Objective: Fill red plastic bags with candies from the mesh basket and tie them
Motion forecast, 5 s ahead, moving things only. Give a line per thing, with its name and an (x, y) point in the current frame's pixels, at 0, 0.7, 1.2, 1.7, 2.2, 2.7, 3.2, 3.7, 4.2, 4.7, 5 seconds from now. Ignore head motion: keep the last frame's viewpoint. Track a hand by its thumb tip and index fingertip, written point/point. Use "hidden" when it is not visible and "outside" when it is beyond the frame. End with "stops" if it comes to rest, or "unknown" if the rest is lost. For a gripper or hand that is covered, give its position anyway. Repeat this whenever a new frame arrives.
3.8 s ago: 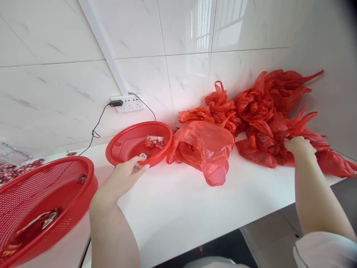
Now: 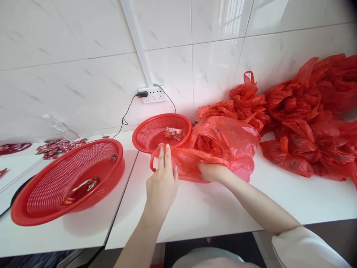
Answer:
red plastic bag: (187, 164) (187, 179) (184, 184) (182, 181) stops
red mesh basket: (162, 133) (162, 133) (162, 133) (162, 136) (156, 127) (167, 118) (173, 119) (167, 119) (168, 119) (173, 118) (176, 120)
orange-red snack packet: hidden hidden hidden (168, 136) (168, 136) (168, 136) (179, 159) (188, 143) (196, 156) (186, 175) (186, 175)
long pink-white candy packet: (174, 130) (174, 130) (174, 130) (174, 130) (174, 130) (174, 130) (174, 130) (174, 130) (174, 130) (184, 139) (190, 144)

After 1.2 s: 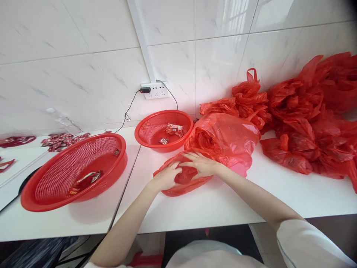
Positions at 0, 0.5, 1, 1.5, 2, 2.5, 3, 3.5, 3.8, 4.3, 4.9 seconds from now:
red plastic bag: (185, 177) (183, 174) (183, 168) stops
red mesh basket: (164, 130) (164, 130) (159, 121) (170, 113) (176, 113) (170, 113) (171, 114) (176, 113) (179, 115) (172, 118) (161, 115)
orange-red snack packet: hidden (170, 132) (170, 132) (170, 132) (180, 154) (190, 137) (197, 150) (187, 168) stops
long pink-white candy packet: (175, 127) (175, 127) (175, 127) (175, 127) (175, 127) (175, 127) (175, 127) (185, 135) (191, 140) (184, 136) (187, 161)
dark red candy packet: hidden hidden (184, 142) (184, 142) (184, 142) (184, 142) (184, 142) (184, 142) (187, 141) (192, 139) (192, 149)
left hand: (180, 182)/(183, 176) (157, 143)/(165, 149) (163, 152)/(166, 147) (171, 156)/(173, 148) (173, 158)/(175, 151) (170, 156)/(172, 150) (170, 156)/(172, 151) (174, 157)/(175, 150) (174, 158)/(175, 151) (170, 156)/(172, 150) (165, 155)/(169, 150)
right hand: (192, 181)/(181, 166) (187, 162)/(185, 159) (180, 150)/(177, 150) (186, 143)/(182, 137) (178, 161)/(172, 147) (187, 138)/(184, 137) (188, 133)/(196, 146) (186, 142)/(185, 138) (182, 161)/(181, 145) (187, 143)/(186, 140) (188, 156)/(181, 154)

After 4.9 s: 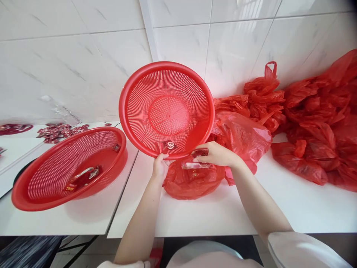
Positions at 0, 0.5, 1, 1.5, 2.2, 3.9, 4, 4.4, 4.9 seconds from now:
red plastic bag: (192, 180) (192, 180) (192, 180) (192, 180) (192, 180) (192, 180) (192, 180) (192, 180) (188, 189)
red mesh basket: (167, 111) (169, 110) (194, 111) (161, 110) (182, 85) (47, 209) (43, 218) (45, 219) (46, 203)
red mesh basket: (71, 168) (71, 168) (71, 168) (71, 168) (71, 168) hidden (155, 128) stops
long pink-white candy packet: (195, 165) (193, 174) stops
dark red candy packet: (200, 153) (200, 153) (195, 159) (192, 164) (192, 164) (192, 164) (192, 164) (192, 164) hidden
small dark red and white candy: (170, 145) (170, 145) (182, 146) (197, 154) (178, 161) (178, 161) (178, 161) (178, 161) hidden
left hand: (169, 155)/(172, 149) (170, 155)/(174, 152) (180, 161)/(181, 153) (167, 154)/(171, 152) (164, 151)/(161, 142) unknown
right hand: (195, 159)/(187, 156) (193, 158)/(190, 158) (183, 173)/(178, 145) (197, 149)/(191, 148) (213, 125)/(209, 127) (141, 196)/(138, 204) (125, 204)/(128, 211) (100, 211)/(103, 216) (169, 183)/(163, 175)

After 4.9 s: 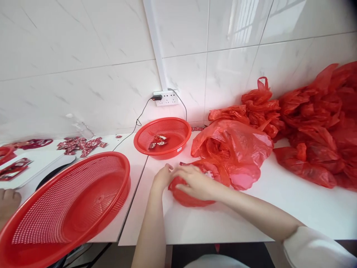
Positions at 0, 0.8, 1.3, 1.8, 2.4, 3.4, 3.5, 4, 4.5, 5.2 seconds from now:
red plastic bag: (196, 186) (198, 185) (198, 183) (201, 181) (201, 180) (210, 160) (207, 156) (198, 164) (198, 154) (205, 157)
left hand: (180, 169)/(173, 170) (172, 178)/(171, 187) (170, 178)/(170, 176) (178, 175)/(165, 164) (175, 163)/(175, 168) (212, 148)/(214, 147) (206, 142)/(207, 143) (195, 135)/(205, 139) (202, 154)/(203, 150) (209, 144)/(204, 141)
right hand: (178, 185)/(172, 179) (188, 164)/(187, 167) (216, 170)/(221, 169) (217, 157)/(217, 161) (210, 160)/(209, 148) (209, 149)/(199, 144) (209, 144)/(200, 138) (229, 125)/(228, 126) (214, 149)/(203, 134) (208, 147)/(206, 149)

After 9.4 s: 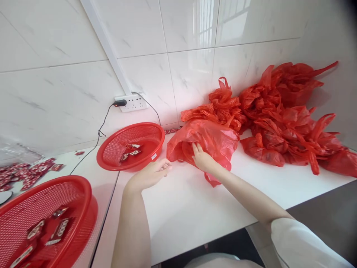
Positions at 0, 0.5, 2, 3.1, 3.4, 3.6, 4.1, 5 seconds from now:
red plastic bag: hidden hidden hidden (175, 143) (169, 156) (180, 163) (185, 156) (183, 182)
left hand: (172, 168)/(172, 169) (184, 167)/(184, 156) unknown
right hand: (187, 160)/(182, 158) (188, 142)/(191, 149) (184, 179)/(175, 177) (203, 142)/(206, 146) (195, 156)/(195, 159) (174, 216)/(171, 224) (189, 167)/(190, 169) (195, 171)/(193, 172)

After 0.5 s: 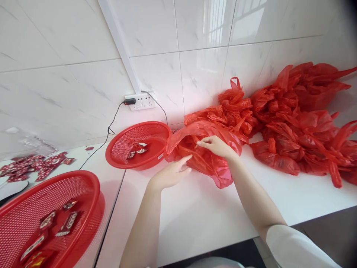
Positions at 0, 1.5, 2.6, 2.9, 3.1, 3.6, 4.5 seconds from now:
red plastic bag: hidden hidden (184, 144) (178, 157) (189, 165) (194, 158) (190, 184)
right hand: (197, 143)/(200, 150) (194, 183)/(184, 179) (213, 144)/(216, 149) (205, 160)/(205, 162) (185, 223)/(181, 230) (198, 170)/(199, 171) (203, 173)/(200, 174)

